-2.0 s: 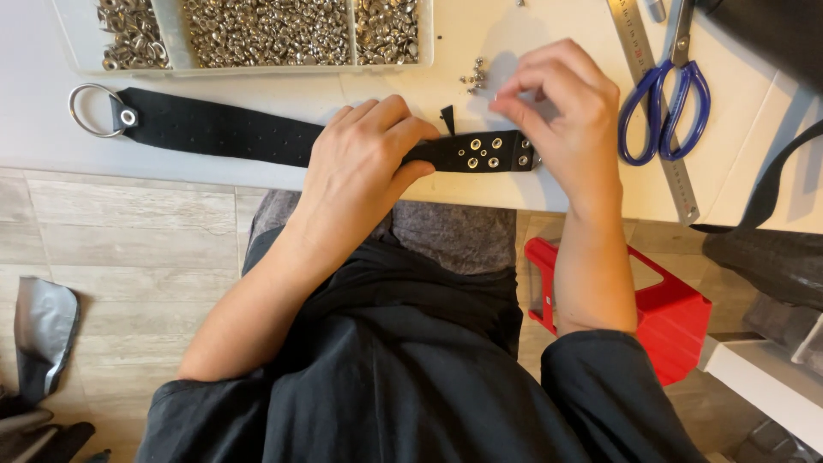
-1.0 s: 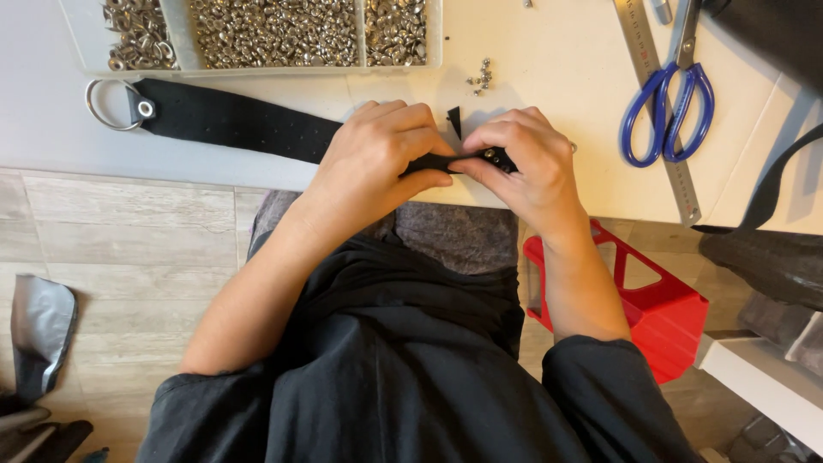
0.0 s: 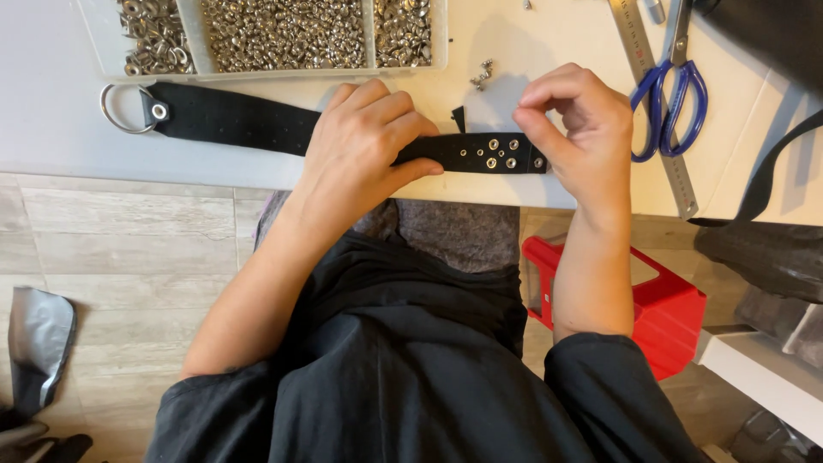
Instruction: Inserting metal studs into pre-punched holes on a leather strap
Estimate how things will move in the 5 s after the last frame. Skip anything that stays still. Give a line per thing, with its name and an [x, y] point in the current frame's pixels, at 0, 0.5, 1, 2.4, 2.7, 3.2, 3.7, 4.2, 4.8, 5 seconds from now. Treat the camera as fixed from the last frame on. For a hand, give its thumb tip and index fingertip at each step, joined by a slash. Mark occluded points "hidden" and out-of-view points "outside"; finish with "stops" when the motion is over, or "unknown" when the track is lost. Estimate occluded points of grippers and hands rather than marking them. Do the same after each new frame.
small metal stud: [519, 108] [483, 139] [439, 155] [445, 152] [445, 154] [445, 156] [445, 159] [446, 154] hidden hidden
small metal stud: hidden hidden hidden [479, 96] [429, 161] [423, 156] [426, 158] [427, 152] hidden hidden
small metal stud: hidden hidden hidden hidden hidden hidden hidden [486, 69] [407, 159] [406, 158]
left hand: [444, 170]/[430, 137] [436, 155]/[431, 136] [434, 157]/[433, 137] [410, 143]/[420, 125] [408, 142]/[405, 124] [408, 149]/[407, 130] [416, 162]/[404, 125] [401, 154]/[386, 119] [397, 138]/[389, 131] [400, 137]/[394, 136]
right hand: [518, 104]/[528, 102] [481, 140]/[488, 139] [438, 150]/[449, 151] [473, 105]/[486, 101] [422, 161]/[437, 152] [417, 158]/[444, 139] [499, 83]/[511, 67] [487, 70]/[500, 70] [407, 155]/[419, 150] [404, 155]/[421, 140]

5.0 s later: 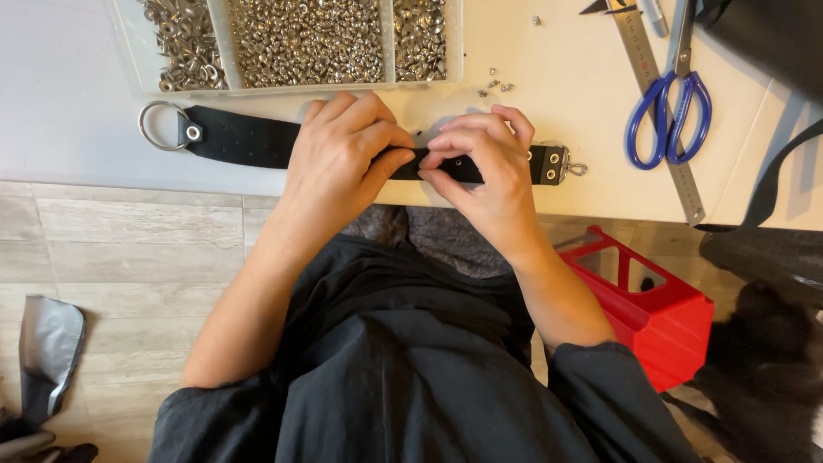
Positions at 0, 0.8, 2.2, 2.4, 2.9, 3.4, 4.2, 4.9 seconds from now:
black leather strap with metal ring and clasp: [368, 153] [384, 161] [390, 165] [391, 165] [392, 161] [394, 167] [419, 169] [421, 160]
small metal stud: hidden hidden [409, 174] [414, 170] [416, 169] [416, 167] [450, 170] hidden
left hand: [415, 147]/[409, 146] [411, 184]/[388, 151] [405, 175]/[396, 158] [406, 175]/[397, 155] [404, 166]/[396, 154] [405, 169]/[400, 157] [411, 178]/[396, 154] [414, 169]/[409, 152]
right hand: [419, 164]/[436, 149] [434, 173]/[449, 141] [405, 179]/[431, 155] [411, 173]/[428, 148] [408, 168]/[423, 156] [408, 176]/[423, 148] [455, 172]/[471, 146] [430, 178]/[448, 165]

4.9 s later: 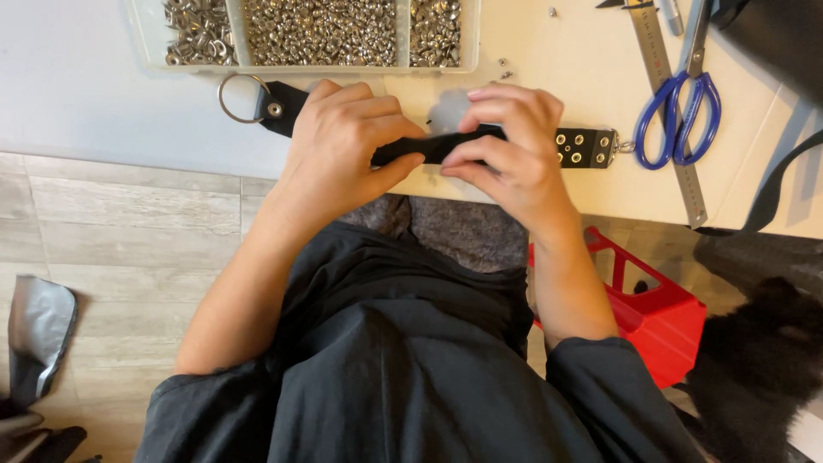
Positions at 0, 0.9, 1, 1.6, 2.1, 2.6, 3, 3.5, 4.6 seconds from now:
black leather strap with metal ring and clasp: [431, 148] [437, 148] [439, 146] [440, 149] [435, 139] [437, 152] [439, 152] [435, 142] [438, 127]
small metal stud: hidden hidden hidden [457, 162] [432, 149] [433, 156] [441, 152] [439, 141] hidden
small metal stud: hidden hidden hidden hidden hidden hidden hidden [499, 75] [420, 145]
left hand: [423, 157]/[419, 140] [425, 153]/[417, 136] [425, 153]/[417, 135] [428, 152]/[420, 138] [425, 152]/[422, 134] [427, 156]/[423, 144] [425, 160]/[409, 139] [398, 155]/[386, 108] [407, 130]/[392, 121]
right hand: [439, 167]/[457, 155] [400, 234]/[396, 227] [401, 233]/[399, 226] [448, 163]/[468, 155] [427, 143]/[450, 139] [427, 158]/[454, 135] [438, 162]/[458, 110] [500, 70]/[515, 71] [422, 136]/[427, 138]

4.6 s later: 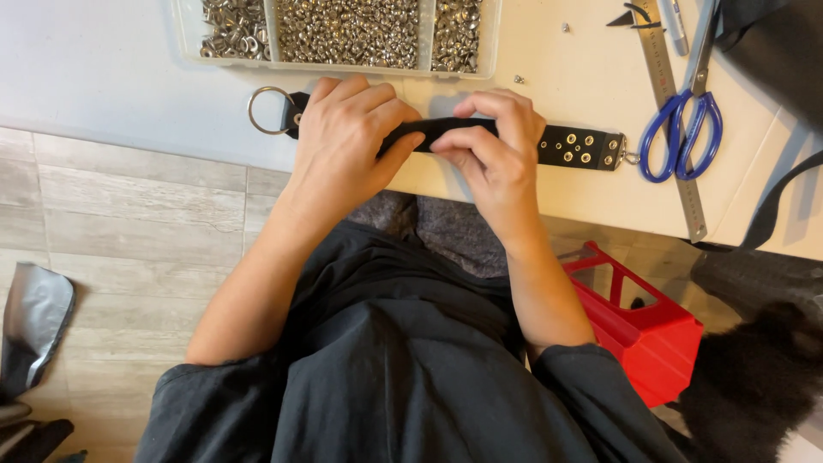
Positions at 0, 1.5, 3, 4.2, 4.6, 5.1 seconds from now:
black leather strap with metal ring and clasp: [451, 131] [447, 136] [441, 143] [442, 135] [438, 136] [433, 135]
small metal stud: hidden [517, 79] [406, 144] [406, 133] hidden hidden
small metal stud: hidden hidden hidden [462, 133] [402, 144] [383, 144]
left hand: [421, 133]/[407, 123] [408, 145]/[387, 119] [394, 154]/[372, 135] [376, 138]/[360, 125] [377, 140]/[362, 129] [376, 140]/[360, 135]
right hand: [436, 139]/[440, 140] [511, 83]/[523, 71] [405, 142]/[419, 124] [456, 142]/[458, 129] [404, 146]/[405, 144] [380, 140]/[391, 137]

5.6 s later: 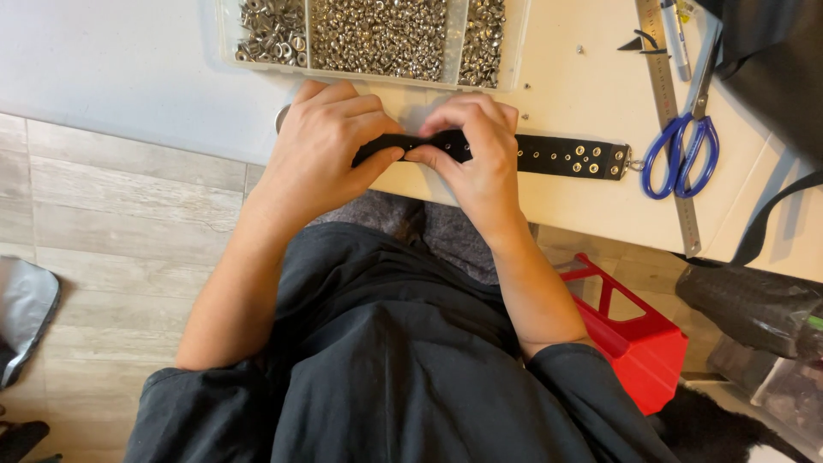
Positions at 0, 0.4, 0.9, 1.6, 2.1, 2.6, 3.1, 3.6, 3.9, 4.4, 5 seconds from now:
black leather strap with metal ring and clasp: [458, 148] [459, 156] [472, 145] [467, 141] [465, 132] [466, 138] [474, 133] [472, 127] [477, 126] [468, 138] [466, 139]
small metal stud: hidden hidden [518, 154] hidden hidden hidden [521, 133] [521, 127] hidden hidden hidden
small metal stud: hidden hidden [499, 151] hidden hidden hidden [500, 134] [499, 127] hidden hidden hidden
small metal stud: hidden hidden [479, 147] hidden hidden hidden [481, 133] [479, 127] hidden hidden hidden
small metal stud: [406, 152] [413, 157] [421, 142] hidden hidden hidden [422, 136] [422, 132] hidden hidden hidden
small metal stud: hidden [526, 117] [529, 117] [402, 152] [403, 153] [400, 151] [405, 137] [404, 134] hidden hidden hidden
small metal stud: [526, 86] [526, 86] [526, 86] [526, 86] [526, 86] [526, 86] [526, 86] [562, 81] [392, 152] [383, 153] [386, 158]
left hand: [402, 149]/[392, 140] [406, 163]/[384, 143] [386, 158]/[367, 123] [371, 142]/[387, 123] [375, 152]/[396, 136] [371, 146]/[387, 134] [363, 145]/[362, 113] [360, 139]/[361, 123] [361, 140]/[364, 125] [355, 147]/[372, 137] [358, 148]/[369, 145]
right hand: [402, 152]/[428, 124] [408, 154]/[436, 137] [530, 117]/[531, 107] [395, 148]/[416, 141] [396, 152]/[412, 144] [397, 150]/[425, 132] [539, 93]/[544, 84] [548, 84]/[551, 91] [387, 156]/[396, 144] [375, 153]/[386, 147] [377, 156]/[389, 151]

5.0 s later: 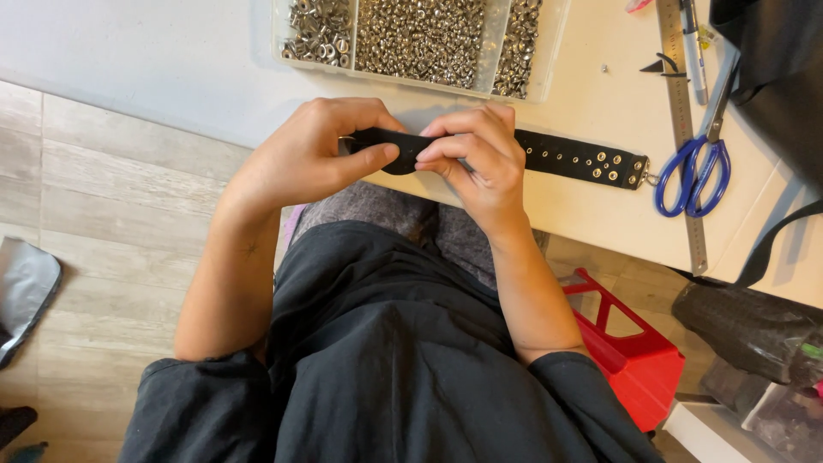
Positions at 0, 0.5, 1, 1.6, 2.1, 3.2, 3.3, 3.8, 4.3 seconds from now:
small metal stud: [418, 162] [413, 153] [411, 145] [412, 144] [408, 141] hidden hidden hidden hidden
left hand: [391, 150]/[402, 148] [383, 159]/[397, 134] [358, 149]/[371, 114] [362, 163]/[366, 109] [365, 153]/[374, 103] [355, 156]/[380, 119] [354, 157]/[381, 122] [359, 158]/[376, 118] [355, 149]/[366, 102]
right hand: [410, 160]/[421, 155] [412, 149]/[431, 125] [457, 73]/[462, 65] outside unknown

